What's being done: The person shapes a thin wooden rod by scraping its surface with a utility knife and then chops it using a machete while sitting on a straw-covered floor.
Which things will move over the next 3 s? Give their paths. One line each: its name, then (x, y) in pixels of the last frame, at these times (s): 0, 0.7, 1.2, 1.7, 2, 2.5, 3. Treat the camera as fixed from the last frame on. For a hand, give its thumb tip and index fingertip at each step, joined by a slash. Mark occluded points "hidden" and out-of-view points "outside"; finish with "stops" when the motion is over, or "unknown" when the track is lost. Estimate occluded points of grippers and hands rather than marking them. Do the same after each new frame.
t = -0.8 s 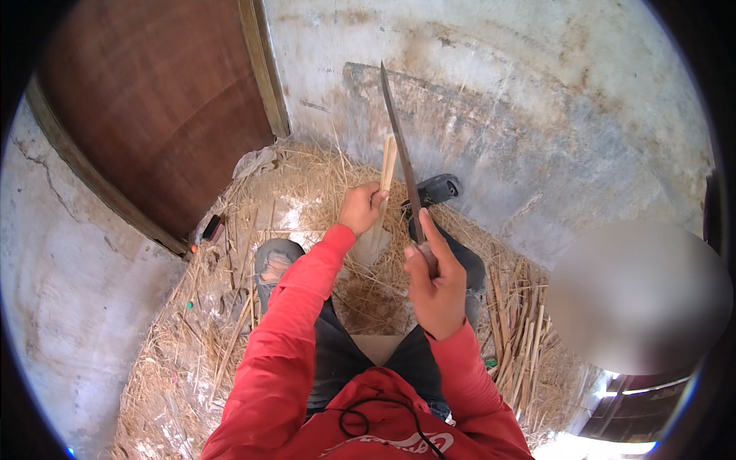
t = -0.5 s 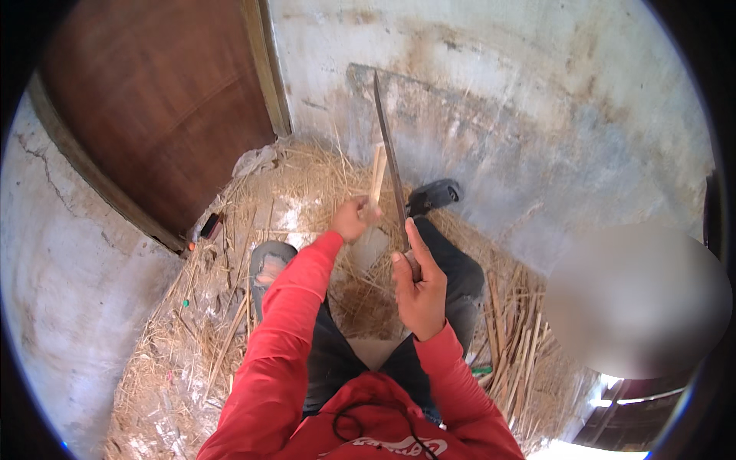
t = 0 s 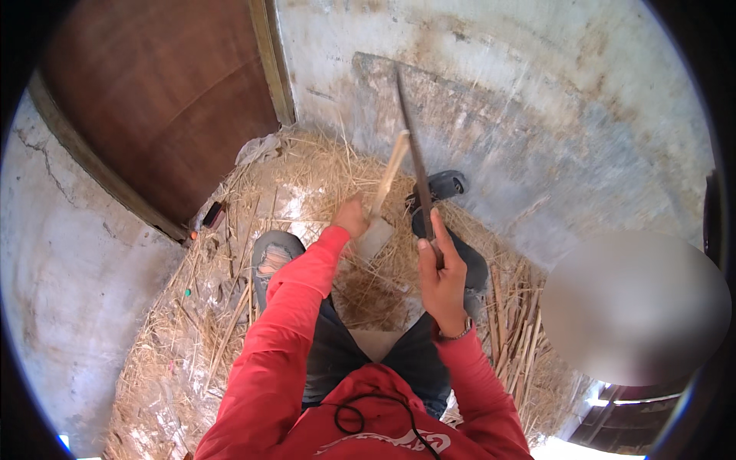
long dark machete: (421, 178) (423, 174) (420, 188) (423, 184) (493, 148) (511, 138) (392, 218)
pale thin wooden rod: (385, 185) (384, 174) (398, 177) (403, 176) (445, 115) (456, 92) (377, 197)
left hand: (371, 213)/(363, 189) (322, 173)/(306, 159) (318, 169)/(311, 156) outside (362, 337)/(376, 317) (318, 273)/(324, 260) (317, 225)/(316, 208)
right hand: (431, 249)/(441, 214) (440, 224)/(445, 190) (426, 239)/(433, 217) (431, 236)/(437, 212) (496, 241)/(503, 207) (513, 227)/(521, 195) (402, 261)/(407, 243)

